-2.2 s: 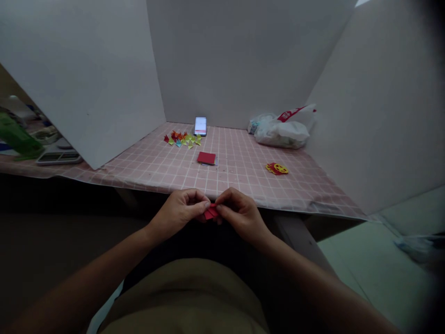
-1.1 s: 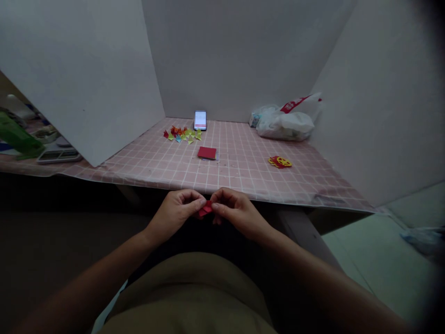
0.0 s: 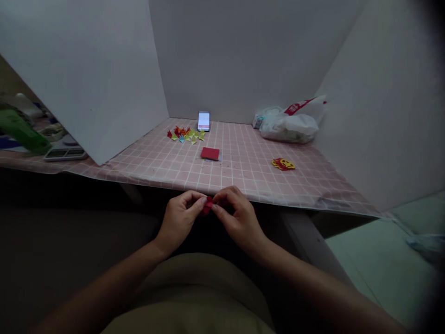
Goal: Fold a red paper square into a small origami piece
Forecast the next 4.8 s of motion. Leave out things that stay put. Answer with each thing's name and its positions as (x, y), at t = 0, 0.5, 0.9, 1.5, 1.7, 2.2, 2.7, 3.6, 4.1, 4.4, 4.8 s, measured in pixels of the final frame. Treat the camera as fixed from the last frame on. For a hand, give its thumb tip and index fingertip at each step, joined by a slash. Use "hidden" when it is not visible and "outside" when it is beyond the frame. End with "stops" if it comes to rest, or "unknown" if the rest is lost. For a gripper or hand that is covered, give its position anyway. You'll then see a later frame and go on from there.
small folded red origami paper: (208, 205) (213, 198) (213, 199) (214, 198) (215, 198) (216, 198) (213, 201) (213, 204) (214, 199) stops

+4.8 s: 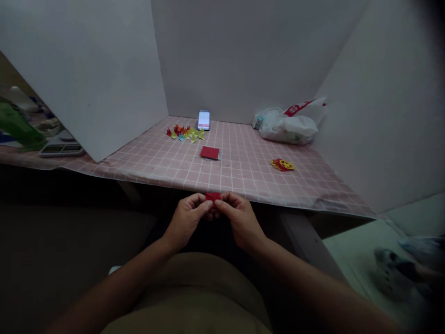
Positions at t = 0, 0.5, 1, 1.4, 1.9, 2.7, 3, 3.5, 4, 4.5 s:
small folded red origami paper: (213, 199) (213, 203) (211, 205) (212, 206) (212, 206) (212, 209) stops
left hand: (215, 201)/(215, 207) (212, 202)/(212, 207) (212, 202)/(212, 208) (213, 204)/(211, 209) (212, 205)/(210, 210) stops
right hand: (214, 201)/(218, 205) (216, 196)/(216, 207) (213, 200)/(215, 209) (214, 201)/(216, 210) (213, 200)/(214, 211) (212, 204)/(215, 214) (213, 204)/(215, 216) (212, 205)/(214, 217) (211, 205)/(215, 220) (210, 204)/(212, 217)

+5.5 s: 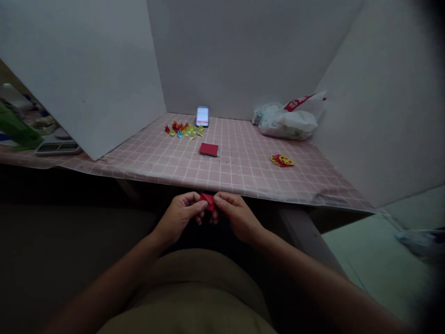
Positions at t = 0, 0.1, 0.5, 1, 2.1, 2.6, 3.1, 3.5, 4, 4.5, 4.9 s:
small folded red origami paper: (208, 201) (208, 201) (207, 203) (206, 204) (206, 207) (204, 212) (209, 212) (211, 208) (210, 207) (210, 209) (210, 210)
left hand: (210, 203)/(204, 210) (209, 204)/(204, 210) (211, 206)/(206, 211) (207, 205)/(202, 212) (209, 209)/(205, 213) (212, 219)/(207, 222) (211, 213)/(206, 219) (213, 208)/(207, 215) (211, 207)/(206, 217) (214, 211)/(210, 218) (214, 212)/(211, 219)
right hand: (212, 197)/(212, 210) (210, 198)/(212, 210) (209, 201)/(213, 213) (209, 202)/(211, 213) (206, 205)/(212, 215) (202, 211)/(209, 215) (208, 203)/(214, 209) (209, 200)/(213, 207) (212, 198)/(214, 208) (211, 198)/(214, 211) (208, 199)/(213, 213)

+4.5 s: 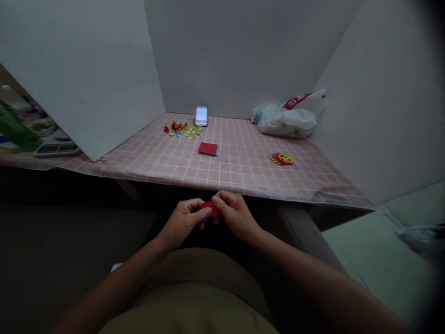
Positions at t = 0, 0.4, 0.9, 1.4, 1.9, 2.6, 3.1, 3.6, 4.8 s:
small folded red origami paper: (210, 208) (210, 209) (205, 202) (207, 206) (208, 206) (209, 206) (207, 205) (206, 205) (204, 199)
left hand: (214, 210)/(210, 217) (214, 211)/(212, 218) (210, 206)/(209, 209) (210, 205)/(206, 199) (211, 205)/(208, 201) (210, 208)/(210, 201) (207, 205)/(207, 202) (207, 206)/(205, 202) (203, 204)/(202, 203)
right hand: (211, 198)/(214, 210) (208, 198)/(213, 212) (207, 208)/(211, 211) (209, 203)/(212, 206) (212, 203)/(211, 205) (211, 202)/(212, 201) (208, 203)/(207, 201) (210, 204)/(209, 211) (211, 203)/(210, 204)

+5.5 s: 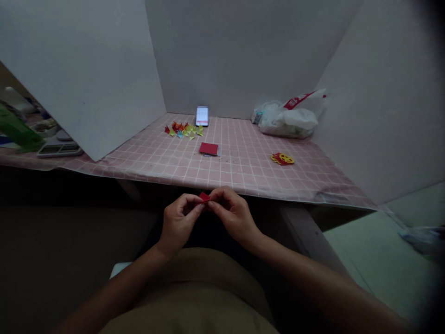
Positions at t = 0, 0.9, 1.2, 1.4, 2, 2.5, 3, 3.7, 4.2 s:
small folded red origami paper: (205, 199) (206, 204) (205, 204) (207, 206) (207, 205) (208, 209) (208, 209) (204, 200) (205, 201)
right hand: (209, 203)/(210, 203) (207, 206)/(208, 206) (206, 206)/(209, 211) (209, 203)/(210, 208) (212, 199)/(214, 205) (210, 201)/(213, 209) (211, 204)/(212, 212) (208, 206)/(208, 206) (210, 209)/(204, 216)

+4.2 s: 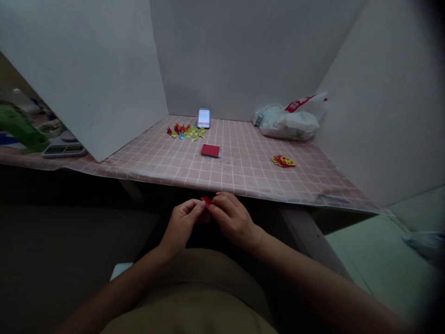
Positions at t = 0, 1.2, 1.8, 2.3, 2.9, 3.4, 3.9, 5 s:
small folded red origami paper: (207, 202) (206, 209) (208, 215) stops
right hand: (212, 211)/(205, 217) (209, 208)/(210, 208) (210, 209)/(209, 211) (209, 208)/(208, 208) (211, 211)/(206, 218) (212, 209)/(208, 211) (210, 208)/(212, 205) (212, 210)/(211, 208)

